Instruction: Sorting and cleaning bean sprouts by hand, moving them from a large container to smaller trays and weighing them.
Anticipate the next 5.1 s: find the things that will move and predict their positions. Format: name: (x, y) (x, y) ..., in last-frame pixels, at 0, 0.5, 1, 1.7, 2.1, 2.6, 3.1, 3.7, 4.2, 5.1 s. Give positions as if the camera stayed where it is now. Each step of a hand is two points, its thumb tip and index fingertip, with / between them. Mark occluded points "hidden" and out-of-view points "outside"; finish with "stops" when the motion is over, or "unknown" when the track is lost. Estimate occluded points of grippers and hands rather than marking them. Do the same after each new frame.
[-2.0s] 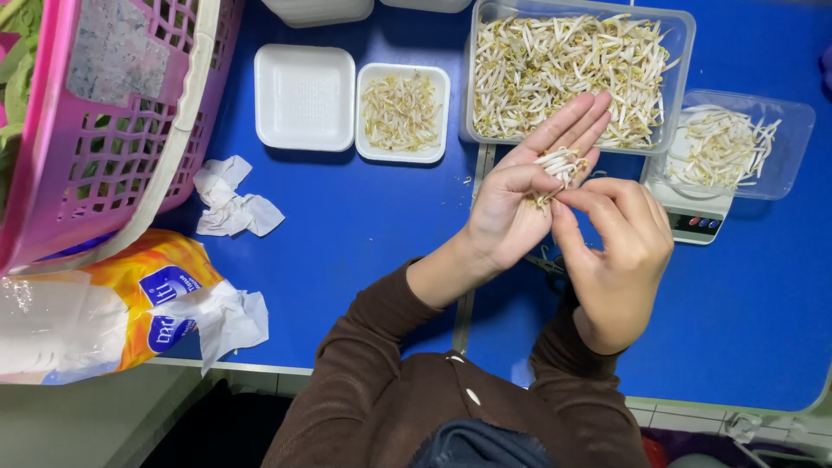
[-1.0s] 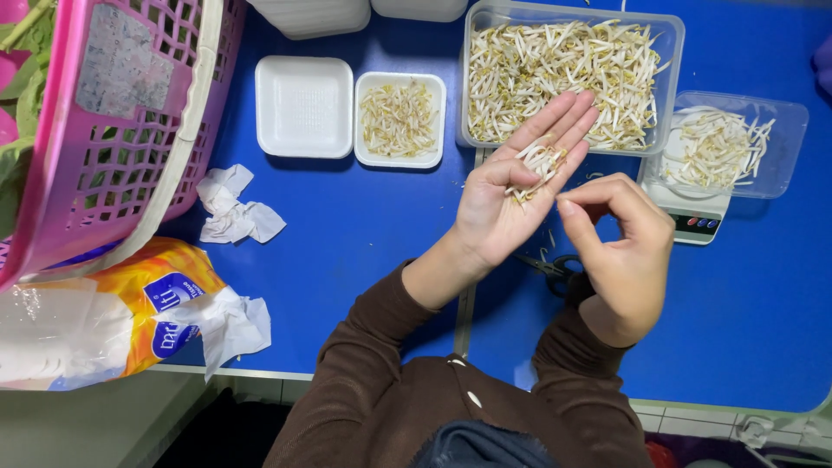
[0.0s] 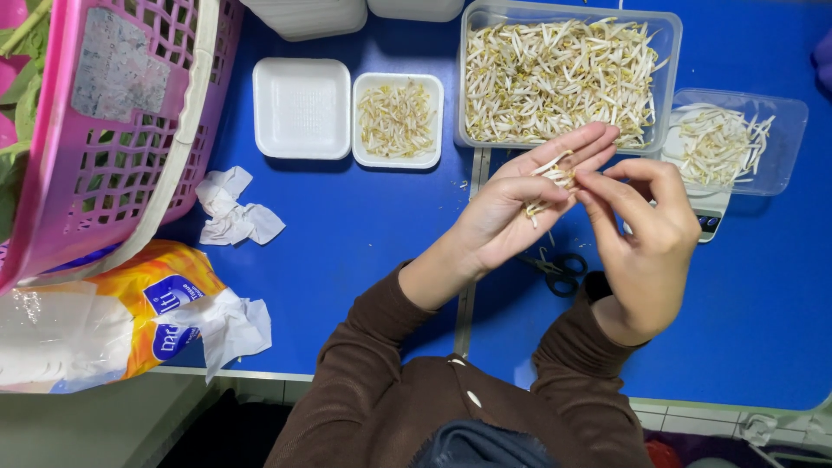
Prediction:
left hand: (568, 207)/(602, 129) (570, 203)/(600, 124) (571, 203)/(600, 124) (567, 197)/(595, 118) (557, 193)/(593, 117) (552, 193)/(585, 110) (553, 198)/(589, 112) (559, 203)/(592, 115) (556, 190)/(596, 123) (575, 192)/(606, 134)
right hand: (584, 181)/(584, 167) (586, 179)/(591, 178) (584, 181)/(584, 181) (588, 175)/(586, 172) (579, 171)/(579, 168) (566, 166)/(568, 169) (568, 166)/(571, 165) (591, 160)/(595, 163) (589, 224)/(590, 224) (585, 172)/(585, 172)

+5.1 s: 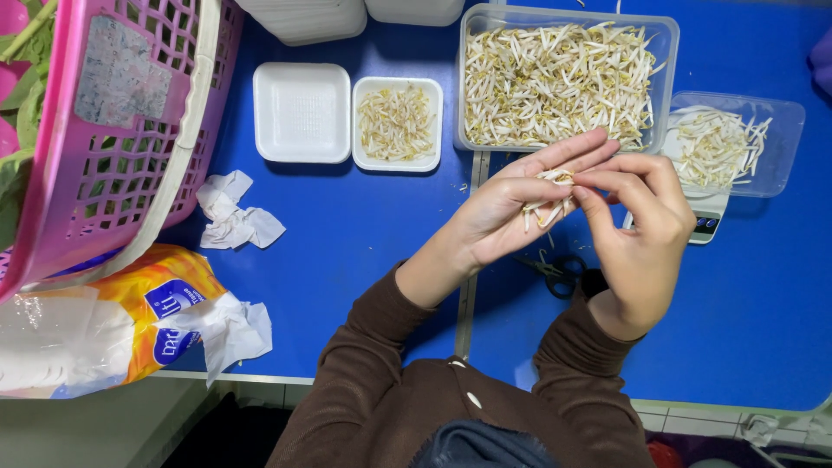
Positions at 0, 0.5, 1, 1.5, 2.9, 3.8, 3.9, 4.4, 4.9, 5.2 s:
handful of bean sprouts: (549, 194) (546, 194) (540, 187) (551, 193) (764, 84) hidden hidden hidden hidden hidden
left hand: (571, 196)/(602, 138) (566, 185)/(596, 135) (565, 178)/(593, 124) (560, 185)/(604, 131) (781, 105)/(821, 25) outside outside (583, 27)/(619, 4) (508, 46)/(516, 25) (509, 50)/(518, 31)
right hand: (581, 176)/(581, 176) (575, 163)/(580, 166) (572, 157)/(575, 160) (586, 233)/(592, 239) (741, 297)/(761, 258) (734, 289)/(765, 244) (733, 287)/(767, 243) (659, 170)/(661, 151) (547, 113)/(572, 66) (577, 98)/(577, 102)

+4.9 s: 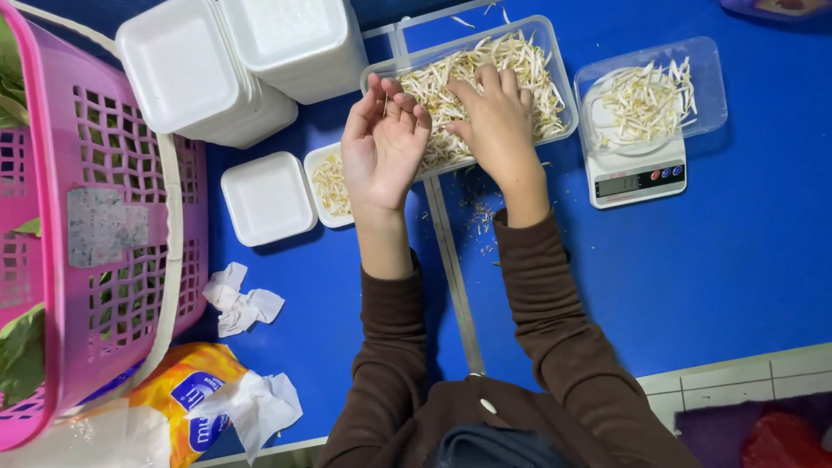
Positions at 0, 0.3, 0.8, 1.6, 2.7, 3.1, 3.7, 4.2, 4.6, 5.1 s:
single bean sprout: hidden hidden hidden (482, 101) (490, 109) (634, 72) hidden hidden hidden hidden
single bean sprout: hidden hidden hidden hidden hidden hidden (476, 111) (466, 96) (447, 109) (446, 115)
left hand: (374, 94)/(372, 77) (372, 98)/(371, 82) (370, 104)/(367, 91) (367, 104)/(363, 91) (442, 105)/(451, 77) (382, 105)/(389, 92) (375, 104)/(380, 93) (415, 109)/(406, 83) (426, 113)/(434, 114) (427, 118)/(435, 122)
right hand: (449, 129)/(451, 84) (463, 109)/(463, 113) (471, 115)/(467, 91) (474, 102)/(469, 99) (504, 90)/(508, 89) (642, 86)/(639, 73) (480, 116)/(479, 110) (477, 92)/(473, 97) (455, 118)/(461, 102) (465, 112)/(460, 116)

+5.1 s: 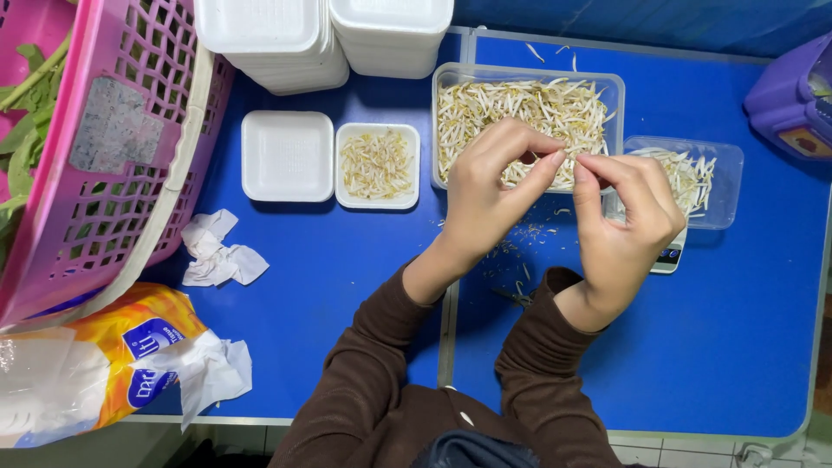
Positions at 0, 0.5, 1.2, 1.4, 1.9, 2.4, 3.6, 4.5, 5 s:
small clear plastic container: (680, 182) (680, 182) (680, 182) (680, 182) (679, 183) (737, 189) (488, 261) (494, 274) (525, 267)
white foam tray: (287, 156) (287, 156) (287, 156) (287, 156) (287, 156) (287, 156) (287, 156) (289, 143) (349, 234)
single bean sprout: (571, 155) (590, 175) (602, 183) (672, 167) hidden hidden hidden hidden hidden
left hand: (560, 154)/(562, 159) (565, 172)/(565, 172) (589, 194)/(595, 162) (571, 176)/(581, 151) (555, 172)/(569, 151) (489, 191)/(499, 177) (420, 274)/(424, 242) (264, 158)/(248, 158) (311, 232)/(295, 233)
right hand: (583, 157)/(578, 160) (602, 173)/(597, 177) (606, 182)/(612, 169) (680, 173)/(671, 167) (716, 199)/(725, 196) (803, 234)/(793, 232) (554, 263)/(550, 246) (515, 298)/(545, 240) (545, 301)/(588, 245)

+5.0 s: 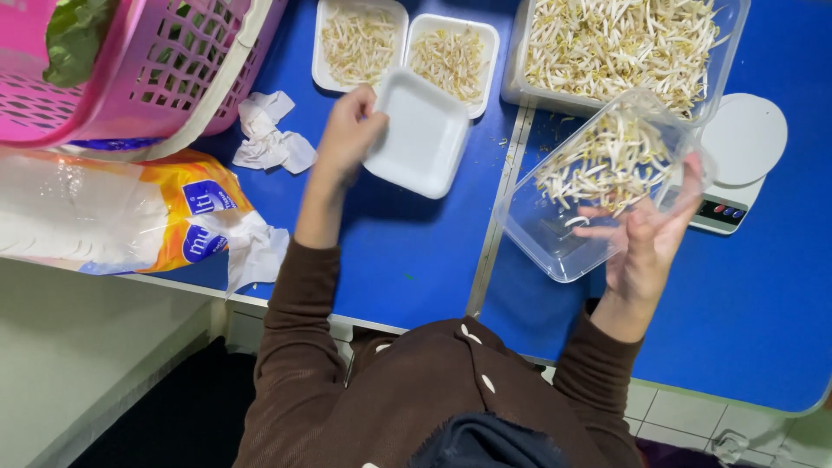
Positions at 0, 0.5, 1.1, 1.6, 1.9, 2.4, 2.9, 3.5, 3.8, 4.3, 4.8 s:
small clear plastic container: (603, 185) (592, 162) (619, 155) (640, 186) (650, 204) (630, 230) (592, 237) (589, 245) (609, 274) (661, 282) (700, 214)
white foam tray: (415, 133) (507, 209) (519, 219) (534, 215) (532, 213) (530, 211) (535, 213) (533, 216) (535, 210) (533, 203) (532, 196)
left hand: (377, 122)/(363, 119) (487, 187)/(504, 158) (485, 175)/(522, 154) (499, 162)/(532, 148) (500, 163)/(534, 145) (502, 161)/(538, 141) (506, 161)/(544, 140) (505, 163)/(543, 144) (502, 162)/(538, 141) (498, 154)/(537, 134) (493, 147)/(532, 127)
right hand: (630, 212)/(689, 160) (627, 184)/(702, 129) (670, 212)/(752, 152) (663, 263)/(768, 231) (670, 281)/(774, 257) (648, 293)/(749, 273) (628, 291)/(715, 298) (631, 297)/(707, 313) (652, 319)/(737, 368) (708, 285)/(794, 341) (799, 287)/(827, 282)

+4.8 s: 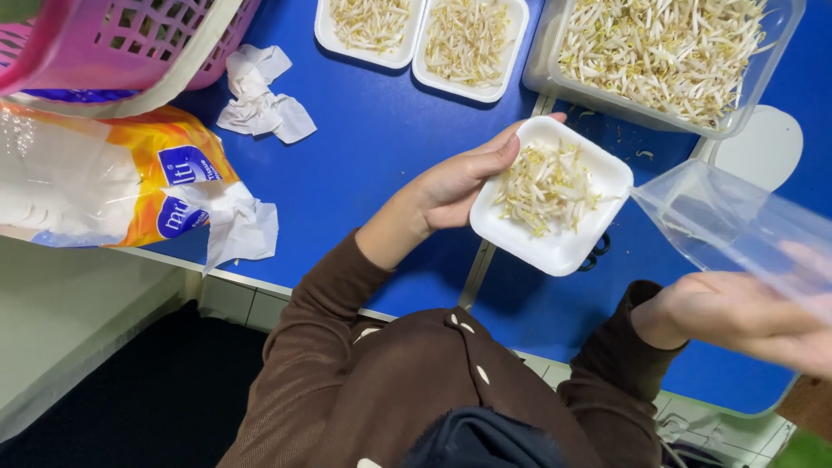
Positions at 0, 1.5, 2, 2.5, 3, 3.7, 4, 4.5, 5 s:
small clear plastic container: (744, 241) (805, 163) (664, 312) (652, 292) (653, 292) (644, 293) (646, 290) (685, 258) (646, 279)
white foam tray: (551, 195) (515, 145) (519, 136) (520, 137) (525, 137) (525, 140) (526, 144) (518, 141) (519, 137)
left hand: (522, 140)/(562, 120) (470, 97)/(504, 65) (476, 88)/(506, 60) (480, 86)/(509, 61) (488, 86)/(515, 64) (487, 90)/(517, 66) (487, 92)/(519, 66) (477, 87)/(509, 65) (479, 84)/(511, 62)
right hand: (829, 323)/outside (804, 215)/(830, 203) (707, 273)/(733, 232) (691, 253)/(727, 214) (687, 251)/(723, 208) (678, 253)/(723, 213) (682, 250)/(723, 212) (743, 246)/(763, 218) (693, 251)/(725, 214)

